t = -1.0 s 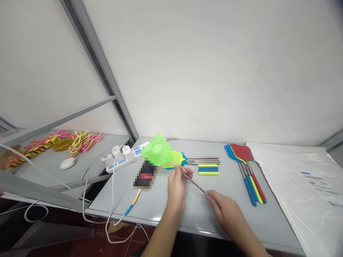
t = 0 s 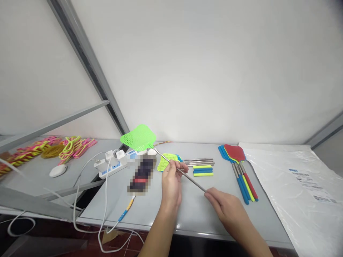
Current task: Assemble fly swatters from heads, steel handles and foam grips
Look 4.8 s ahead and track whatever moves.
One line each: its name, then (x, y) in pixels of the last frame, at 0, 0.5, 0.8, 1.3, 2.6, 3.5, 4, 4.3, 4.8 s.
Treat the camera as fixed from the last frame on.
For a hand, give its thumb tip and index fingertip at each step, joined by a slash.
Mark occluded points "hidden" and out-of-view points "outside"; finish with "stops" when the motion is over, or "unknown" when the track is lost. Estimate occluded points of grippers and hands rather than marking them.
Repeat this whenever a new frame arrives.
green telescopic fly swatter: (173, 164) (168, 159) (162, 161) (167, 161) (164, 156) (172, 148) (165, 165) (168, 167) (177, 150)
left hand: (175, 160)/(181, 169) (178, 162)/(190, 165) (161, 157)/(170, 164) (186, 168)/(197, 173) (196, 170)/(204, 177) (214, 180)/(224, 187) (189, 174)/(198, 180) (192, 177)/(202, 181) (187, 156)/(193, 154)
right hand: (208, 194)/(207, 201) (214, 192)/(216, 201) (218, 195)/(220, 203) (226, 195)/(227, 202) (233, 200)/(233, 203) (229, 203)/(228, 208) (232, 205)/(233, 213) (237, 205)/(237, 211) (234, 206)/(237, 216)

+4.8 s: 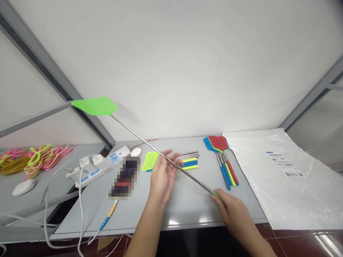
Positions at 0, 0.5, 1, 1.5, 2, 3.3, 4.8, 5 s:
green telescopic fly swatter: (154, 149) (155, 161) (165, 156) (170, 167) (177, 177) (182, 170) (226, 153) (226, 154)
left hand: (164, 154)/(171, 151) (146, 152)/(155, 164) (170, 156)/(180, 162) (159, 156)/(168, 161) (153, 157)/(163, 156) (176, 161)/(183, 160) (193, 166)/(196, 169) (192, 165)/(196, 167)
right hand: (214, 196)/(217, 205) (209, 201)/(215, 211) (212, 199)/(218, 210) (213, 204)/(219, 213) (211, 205)/(216, 213) (195, 184)/(193, 181) (227, 160)/(230, 161) (227, 161)/(231, 161)

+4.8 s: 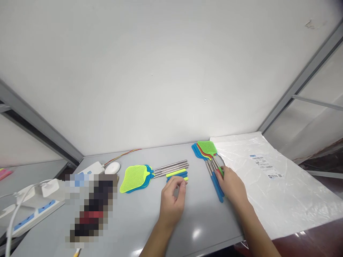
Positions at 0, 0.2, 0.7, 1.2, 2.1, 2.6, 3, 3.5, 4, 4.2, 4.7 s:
yellow mesh swatter head: (135, 178) (135, 178) (136, 176) (136, 177) (149, 215) (155, 231) (150, 228) stops
telescopic steel handle: hidden hidden hidden hidden (177, 170) (184, 187) (176, 202) (208, 204) (202, 202) (193, 202) (193, 194)
yellow foam grip: (180, 180) (180, 180) (180, 180) (180, 180) (180, 180) (180, 180) (178, 191) (186, 204) (188, 205) stops
left hand: (184, 185)/(188, 187) (183, 184)/(187, 186) (146, 183)/(145, 176) (144, 181)/(143, 175) (140, 192)/(144, 195) (161, 204)/(159, 202) (174, 215)/(178, 206) (191, 220)/(187, 232) (190, 218)/(188, 231) (189, 216)/(193, 221) (186, 213)/(177, 190)
right hand: (217, 170)/(220, 170) (218, 171)/(221, 170) (190, 184)/(192, 175) (172, 170)/(171, 168) (174, 172)/(174, 170) (178, 189)/(179, 188) (170, 209)/(170, 208) (206, 183)/(196, 192) (191, 187)/(187, 201) (176, 203)/(173, 214) (178, 192)/(171, 196)

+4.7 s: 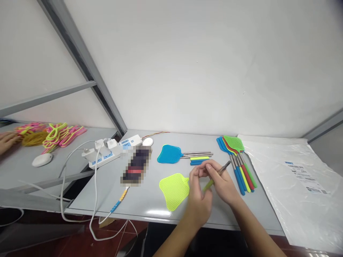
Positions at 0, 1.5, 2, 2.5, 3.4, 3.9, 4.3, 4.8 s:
telescopic steel handle: (219, 172) hidden hidden hidden (179, 176) (183, 180) (184, 179) (188, 177)
yellow foam grip: (206, 187) hidden hidden (208, 186) (196, 184) (200, 191) (203, 190) (207, 184)
left hand: (209, 186)/(203, 167) (216, 174)/(227, 178) (219, 176)/(227, 178) (202, 163)/(208, 173) (173, 168)/(183, 171) (180, 172)/(190, 180) (181, 171)/(191, 179) (184, 170)/(194, 177)

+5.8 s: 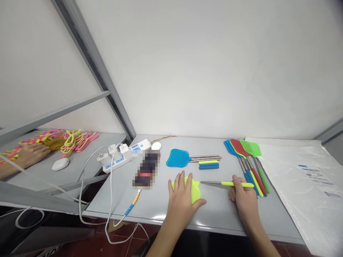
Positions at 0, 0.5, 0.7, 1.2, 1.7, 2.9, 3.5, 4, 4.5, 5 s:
yellow mesh swatter head: (186, 190) (191, 189) (192, 190) (192, 191) (198, 198) (171, 158) (165, 156) (163, 161) (142, 149) (146, 144)
telescopic steel handle: (215, 183) (216, 182) (218, 182) (218, 184) (222, 181) (196, 185) (189, 181) (188, 180) (182, 178) (186, 176)
yellow foam grip: (237, 184) (238, 183) (241, 182) (239, 181) (246, 173) (213, 202) (204, 197) (203, 192) (208, 197) (215, 199)
left hand: (203, 199)/(192, 174) (198, 197)/(196, 175) (197, 199)/(197, 176) (198, 202)/(199, 177) (204, 209)/(206, 181) (175, 163)/(179, 160) (177, 162)/(187, 167) (177, 170)/(186, 169) (157, 156)/(164, 159) (172, 162)/(180, 165)
right hand: (234, 177)/(237, 192) (235, 175)/(238, 187) (238, 175)/(237, 185) (235, 173)/(238, 186) (239, 165)/(244, 179) (215, 206)/(206, 206) (202, 200)/(194, 202) (202, 194)/(197, 196) (207, 197)/(209, 207) (210, 199)/(214, 208)

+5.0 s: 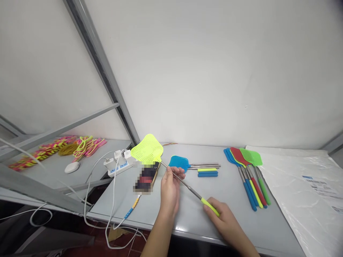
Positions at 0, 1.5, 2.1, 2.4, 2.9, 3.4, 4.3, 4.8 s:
yellow mesh swatter head: (148, 150) (120, 113) (141, 79) (132, 83) (124, 110) (124, 115) (150, 120) (140, 123)
telescopic steel handle: (183, 182) (177, 162) (184, 141) (188, 147) (190, 161) (201, 163) (206, 161) (196, 162)
yellow foam grip: (211, 207) (227, 207) (226, 195) (238, 199) (252, 205) (287, 215) (281, 217) (278, 217)
left hand: (170, 168)/(178, 170) (169, 153)/(177, 158) (196, 151)/(203, 160) (201, 154)/(208, 160) (183, 149)/(188, 154) (181, 145)/(186, 149) (195, 149)/(198, 152) (186, 151)/(191, 153)
right hand: (206, 206)/(210, 216) (221, 205)/(226, 216) (220, 192)/(225, 202) (231, 196)/(234, 205) (248, 205)/(245, 208) (277, 213)/(275, 213) (275, 213)/(276, 212) (267, 213)/(268, 208)

